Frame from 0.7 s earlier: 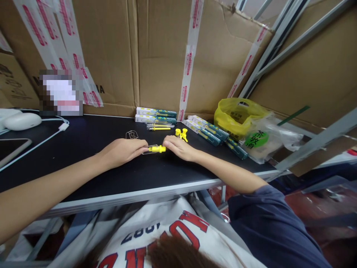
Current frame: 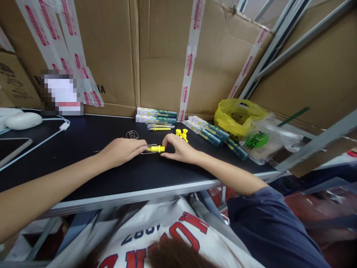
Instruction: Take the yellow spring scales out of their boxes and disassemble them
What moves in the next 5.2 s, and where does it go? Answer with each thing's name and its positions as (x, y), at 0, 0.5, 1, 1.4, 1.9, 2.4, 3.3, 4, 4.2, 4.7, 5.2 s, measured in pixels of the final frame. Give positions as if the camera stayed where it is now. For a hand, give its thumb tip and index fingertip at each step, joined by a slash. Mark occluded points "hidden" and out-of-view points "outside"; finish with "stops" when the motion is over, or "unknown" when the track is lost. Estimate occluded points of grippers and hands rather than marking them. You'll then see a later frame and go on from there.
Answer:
round yellow screw knob: (163, 149) (163, 148) (163, 149) (164, 149) (163, 149) (164, 149) (165, 149) (164, 146) (174, 134) hidden hidden
right hand: (162, 153)/(166, 149) (161, 150)/(164, 151) (161, 149)/(163, 151) (162, 152)/(164, 151) (161, 149)/(163, 148) (163, 152)/(163, 149) (164, 149)/(164, 150) (162, 149)/(165, 146) (173, 135)/(175, 134) (189, 137)/(188, 136) (165, 143)/(167, 151)

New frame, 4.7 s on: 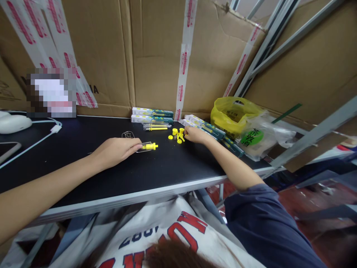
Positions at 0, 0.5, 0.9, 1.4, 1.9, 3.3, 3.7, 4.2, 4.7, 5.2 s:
metal wire scale handle: (145, 147) (146, 144) (149, 153) (154, 146) hidden (147, 142) (147, 145) (148, 147) (150, 146) (142, 140)
yellow cylindrical end plug: (151, 147) (153, 142) (155, 146) (152, 140) (150, 145) (143, 137) (144, 140) (144, 142) (147, 142) (140, 132)
short yellow threaded stem: (156, 146) (158, 142) (159, 146) (157, 138) (154, 144) hidden hidden hidden hidden hidden
left hand: (141, 146)/(139, 148) (144, 149)/(141, 144) (144, 147)/(140, 147) (143, 145)/(140, 143) (146, 150)/(149, 143) (141, 141)/(136, 143) (141, 144)/(137, 146) (143, 149)/(139, 149) (143, 146)/(142, 142) (138, 136)/(136, 137)
right hand: (186, 136)/(185, 135) (161, 143)/(164, 150) (158, 151)/(158, 151) (153, 149)/(148, 150) (152, 155)/(153, 156) (140, 137)/(143, 139) (142, 140)/(142, 141) (142, 139)/(141, 142) (145, 139)/(145, 137) (139, 135)/(139, 133)

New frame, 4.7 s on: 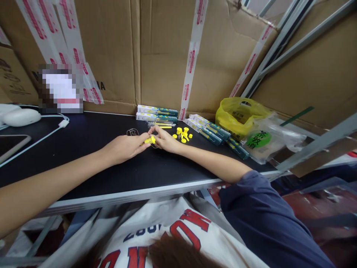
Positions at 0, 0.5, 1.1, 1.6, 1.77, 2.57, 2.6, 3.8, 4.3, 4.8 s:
metal wire scale handle: (155, 144) (147, 138) hidden hidden hidden hidden hidden hidden hidden hidden
yellow cylindrical end plug: (152, 140) (145, 130) (143, 127) (155, 144) (155, 144) (159, 143) (159, 143) (162, 140) (160, 141) (158, 143)
yellow rod with spring and hook: hidden hidden hidden hidden hidden hidden hidden (120, 147) (112, 147) (112, 147)
left hand: (148, 144)/(147, 140) (143, 134)/(141, 134) (141, 130)/(140, 131) (151, 148)/(151, 144) (151, 150)/(152, 145) (151, 149)/(151, 144) (151, 149)/(151, 144) (150, 150)/(151, 147) (155, 148)/(154, 145) (155, 146)/(153, 146)
right hand: (150, 137)/(150, 135) (144, 133)/(144, 131) (138, 128)/(136, 127) (159, 140)/(157, 139) (156, 149)/(157, 140) (159, 148)/(164, 140) (159, 148)/(164, 140) (163, 138)/(165, 136) (161, 144)/(163, 137) (160, 145)/(162, 138)

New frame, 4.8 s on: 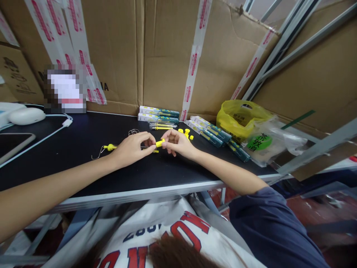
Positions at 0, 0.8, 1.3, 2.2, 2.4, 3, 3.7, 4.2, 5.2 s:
clear plastic scale tube: (144, 149) (144, 149) (144, 149) (144, 149) (145, 149) (144, 148) (158, 146) (162, 146) (169, 132)
yellow cylindrical end plug: (160, 144) (181, 125) (190, 132) (177, 137) (188, 131) hidden hidden hidden hidden
yellow rod with spring and hook: (114, 147) (114, 147) (114, 147) (114, 147) (112, 147) (129, 147) (143, 144) (143, 143) (139, 139)
short yellow threaded stem: (155, 151) (155, 151) (155, 151) (155, 151) (153, 151) (152, 150) (166, 147) (166, 146) (169, 132)
left hand: (156, 147)/(154, 147) (152, 146)/(150, 147) (153, 147)/(151, 147) (157, 149)/(156, 148) (152, 153)/(153, 146) (131, 151)/(133, 146) (144, 147)/(145, 146) (145, 145)/(146, 145) (144, 143)/(143, 140)
right hand: (161, 146)/(164, 139) (179, 126)/(181, 124) (190, 134)/(191, 131) (168, 141)/(168, 140) (188, 133)/(189, 132) (191, 139)/(189, 136) (165, 150)/(163, 146) (166, 148)/(164, 146) (177, 133)/(178, 129)

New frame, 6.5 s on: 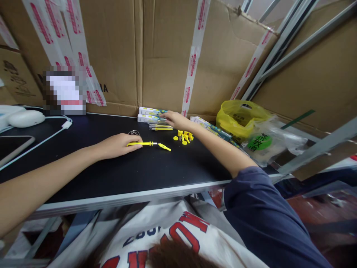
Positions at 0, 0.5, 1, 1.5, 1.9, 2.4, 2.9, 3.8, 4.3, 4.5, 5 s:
clear plastic scale tube: (163, 122) (156, 125) (156, 126) (156, 127) (160, 129) (165, 131) stops
yellow rod with spring and hook: (139, 144) (140, 145) (140, 146) (140, 146) (142, 147) (146, 147) (146, 148) (145, 149) stops
yellow rod with spring and hook: (164, 130) (164, 130) (164, 130) (165, 131) (164, 133) (166, 137) stops
left hand: (142, 146)/(141, 148) (142, 147)/(141, 148) (142, 148)/(141, 148) (142, 147)/(141, 148) (146, 150)/(145, 148) (152, 149)/(154, 147) (151, 149)/(153, 148) (154, 150)/(154, 151) stops
right hand: (165, 121)/(160, 118) (156, 122)/(151, 118) (157, 123)/(151, 118) (157, 124)/(152, 118) (164, 127)/(159, 126) (163, 151)/(160, 148) (163, 149)/(158, 147) (161, 151)/(160, 149) (160, 152)/(161, 151) stops

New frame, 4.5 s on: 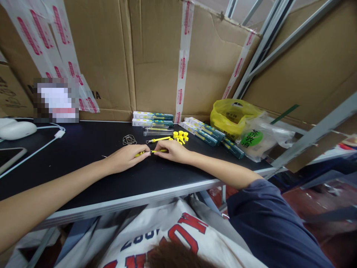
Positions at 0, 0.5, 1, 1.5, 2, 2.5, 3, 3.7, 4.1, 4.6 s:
short yellow threaded stem: (159, 151) (155, 153) (154, 155) (153, 154) (156, 158) (157, 157) (154, 155) (176, 134) hidden hidden
right hand: (155, 154)/(157, 154) (154, 155)/(155, 155) (153, 157)/(155, 156) (153, 156)/(154, 156) (153, 156)/(156, 159) (153, 161)/(158, 156) (154, 157)/(158, 156) (176, 133)/(180, 137) (178, 136)/(182, 137) (169, 140)/(169, 138)

